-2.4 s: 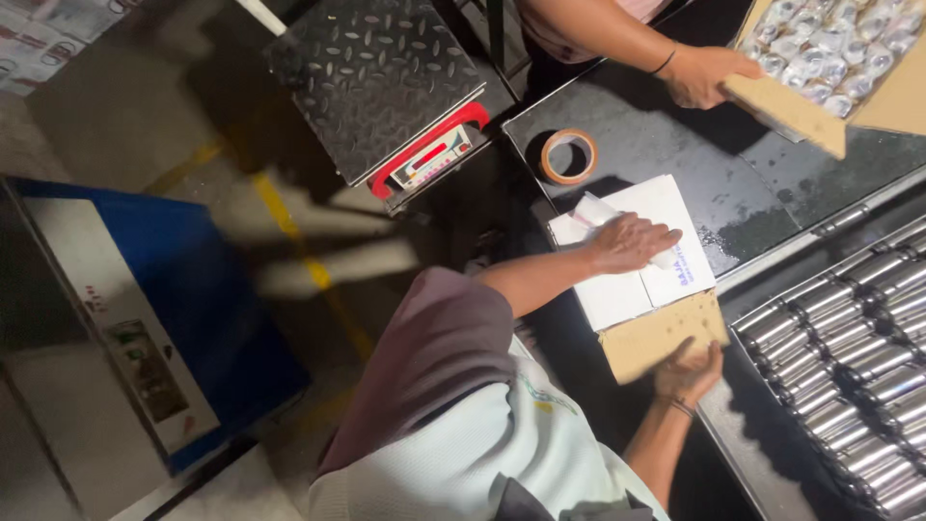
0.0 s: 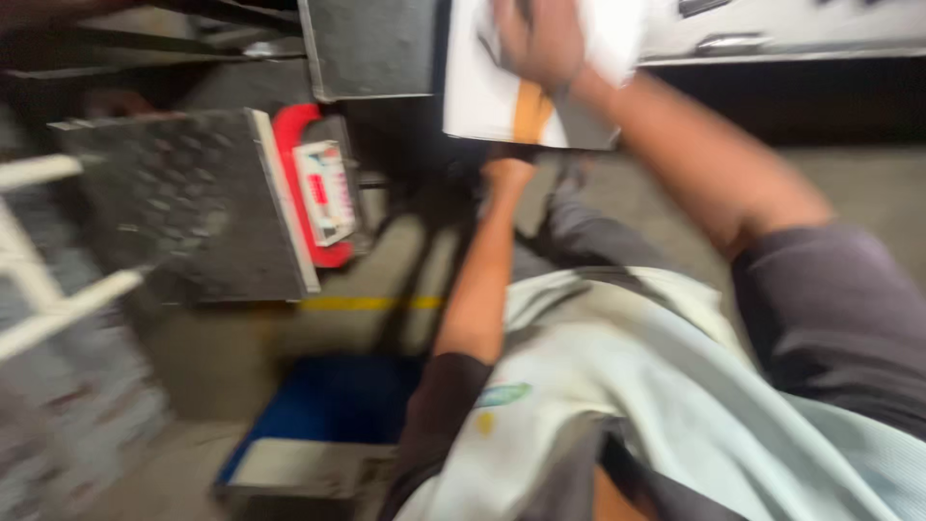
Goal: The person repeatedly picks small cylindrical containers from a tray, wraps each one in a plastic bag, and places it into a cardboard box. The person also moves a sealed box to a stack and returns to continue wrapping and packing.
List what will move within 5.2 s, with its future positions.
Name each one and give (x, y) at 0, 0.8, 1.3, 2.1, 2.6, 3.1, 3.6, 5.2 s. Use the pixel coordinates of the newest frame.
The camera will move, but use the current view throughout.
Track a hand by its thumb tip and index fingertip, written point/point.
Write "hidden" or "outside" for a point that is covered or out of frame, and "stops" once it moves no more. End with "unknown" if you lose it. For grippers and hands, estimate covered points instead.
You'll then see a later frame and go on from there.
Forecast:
white cardboard box: (538, 72) (555, 69) (589, 27) (226, 172) (176, 118) (439, 294) (739, 451) hidden
brown packing tape roll: hidden (412, 138) (270, 71) stops
white bundle of plastic bags: hidden (413, 241) (491, 166) (357, 288) (492, 310) (633, 333) (781, 357) (516, 374)
left hand: (538, 133)/(518, 132) (424, 196)/(426, 195) (489, 125)/(490, 130) (316, 281)/(327, 269) unknown

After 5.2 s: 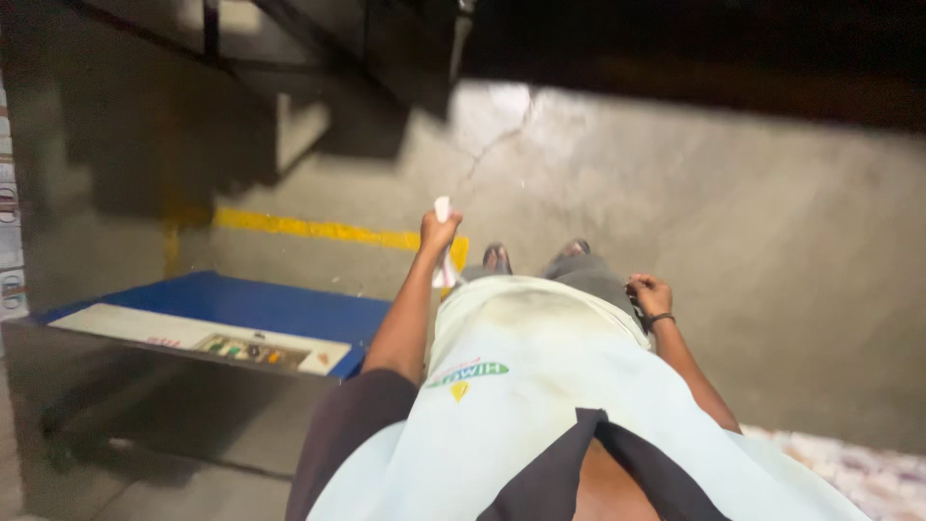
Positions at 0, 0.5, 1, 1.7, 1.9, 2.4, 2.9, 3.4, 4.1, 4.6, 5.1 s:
white bundle of plastic bags: (444, 239) (408, 11) outside outside outside outside outside outside outside outside outside
left hand: (465, 208)/(460, 215) outside outside outside outside outside outside outside outside outside outside
right hand: (622, 268)/(620, 267) outside unknown

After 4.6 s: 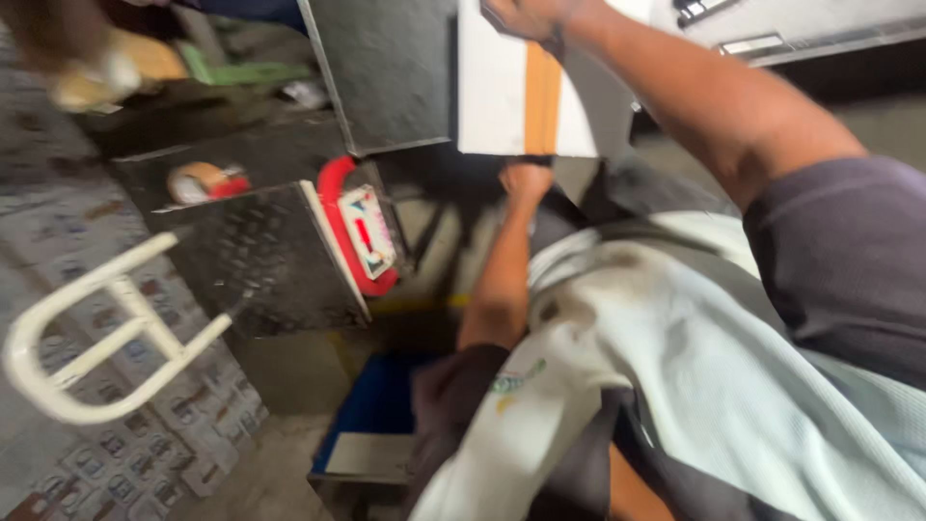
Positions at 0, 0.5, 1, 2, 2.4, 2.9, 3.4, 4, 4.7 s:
white cardboard box: (538, 75) (547, 102) (547, 102) (454, 147) (308, 213) (272, 223) (413, 247) (868, 430) outside
brown packing tape roll: hidden (535, 164) (420, 136) (370, 125) stops
white bundle of plastic bags: (501, 157) (490, 188) (438, 215) (382, 272) (362, 293) (251, 287) (521, 303) (899, 326) (900, 467)
left hand: (557, 136)/(541, 139) (530, 165)/(524, 160) (442, 177)/(445, 176) (453, 231)/(476, 234) (332, 287)/(334, 286) (259, 284)/(255, 284) (450, 275)/(453, 267) (899, 352)/(875, 340) (895, 497)/(901, 472)

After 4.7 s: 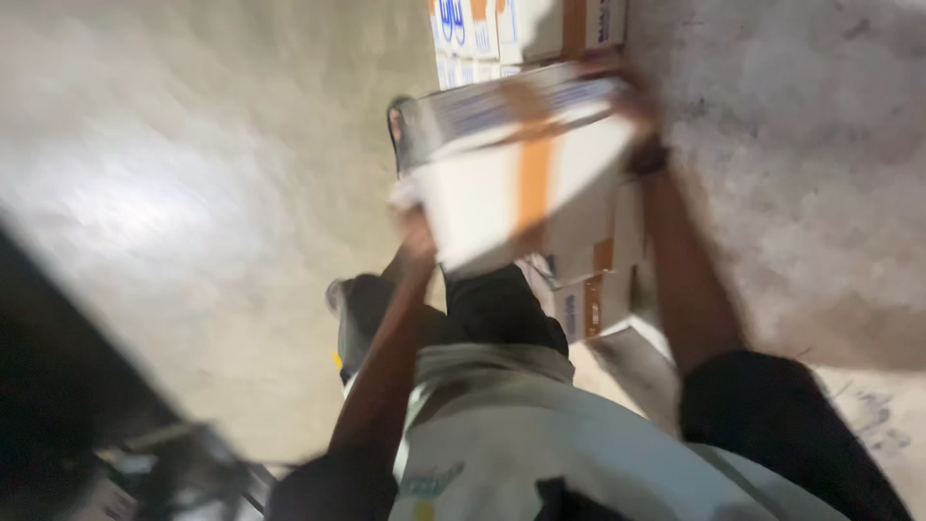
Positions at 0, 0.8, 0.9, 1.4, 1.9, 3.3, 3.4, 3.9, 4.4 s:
white cardboard box: (521, 166) (538, 257) (538, 257) hidden hidden hidden hidden hidden hidden
white bundle of plastic bags: (408, 200) (382, 516) outside (389, 496) outside outside outside outside outside
left hand: (459, 209)/(433, 174) (345, 510)/(359, 511) outside (353, 495)/(369, 489) outside outside outside outside outside
right hand: (545, 113)/(546, 69) (376, 346)/(371, 337) (376, 344)/(373, 333) (148, 462)/(152, 445) outside outside outside outside outside

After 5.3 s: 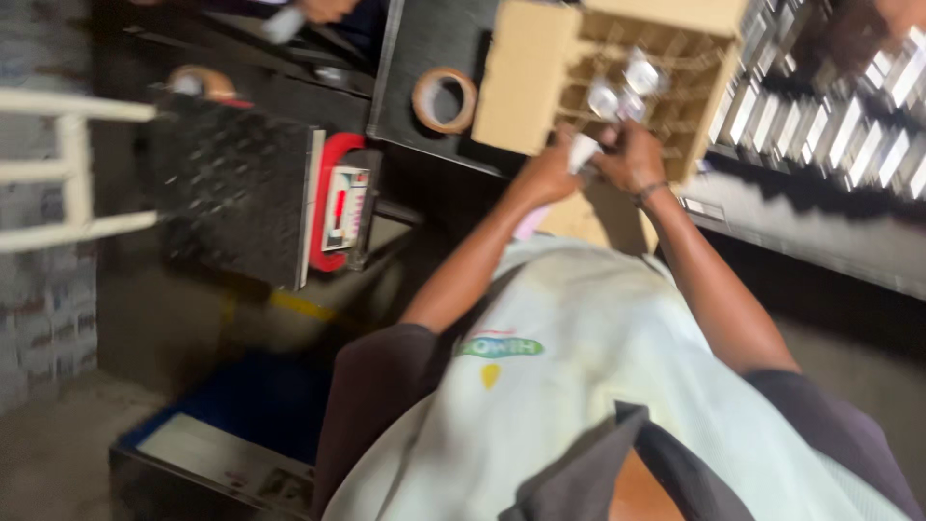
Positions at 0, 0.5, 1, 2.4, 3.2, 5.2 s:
white bundle of plastic bags: (564, 177) (588, 162) (635, 166) (610, 158) (496, 206) (646, 148)
small steel cylindrical container: (608, 140) (603, 148) (599, 157) stops
small steel cylindrical container: hidden hidden hidden (767, 199) (554, 152) hidden
clear plastic bag: hidden hidden (659, 211) (691, 147) (551, 153) hidden
left hand: (575, 164)/(569, 121) (609, 127)/(610, 118) (659, 174)/(652, 160) (635, 161)/(630, 145) (506, 168)/(507, 174) (684, 147)/(668, 152)
right hand: (585, 157)/(608, 133) (612, 163)/(615, 145) (682, 177)/(700, 148) (755, 198)/(739, 202) (546, 174)/(539, 151) (864, 163)/(895, 177)

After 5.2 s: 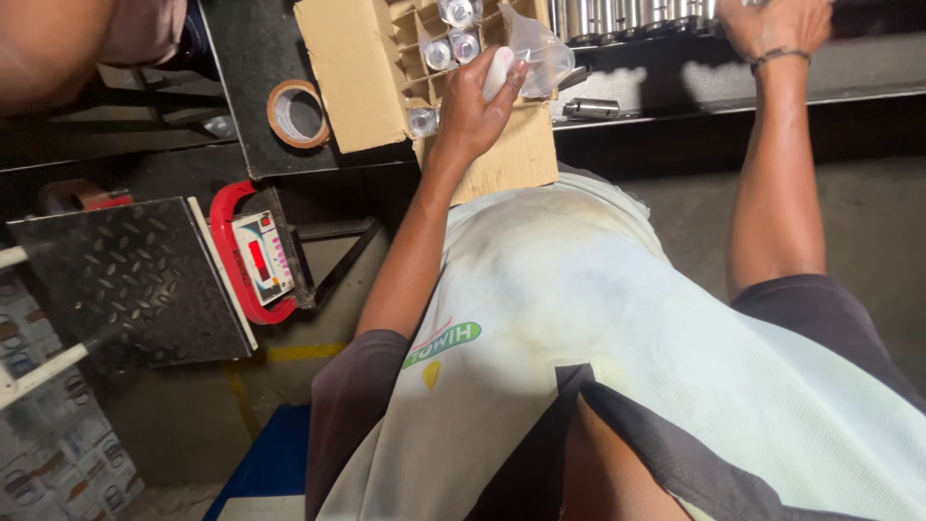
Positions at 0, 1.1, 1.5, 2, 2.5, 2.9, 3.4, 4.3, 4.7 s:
white bundle of plastic bags: (495, 78) (443, 166) (412, 156) (487, 82) (460, 95) (481, 141) (414, 171) (492, 118) (480, 111)
small steel cylindrical container: (752, 6) (495, 124) (494, 110) (483, 110) (471, 111) (461, 112) hidden hidden hidden
small steel cylindrical container: hidden hidden hidden hidden hidden (524, 88) (433, 89) stops
clear plastic bag: (538, 55) (485, 120) (493, 110) (482, 110) (470, 110) (461, 111) hidden hidden hidden
clear plastic bag: hidden hidden hidden (509, 130) (499, 85) (466, 48) (425, 91) (428, 84) (428, 84)
left hand: (526, 62)/(519, 72) (436, 141)/(450, 125) (406, 124)/(410, 115) (506, 99)/(494, 84) (478, 90)/(468, 74) (503, 140)/(512, 108) (401, 126)/(409, 130) (473, 76)/(483, 56) (501, 78)/(494, 71)
right hand: outside/(752, 0) (490, 130)/(483, 109) (473, 109)/(489, 95) (540, 96)/(558, 66) unknown

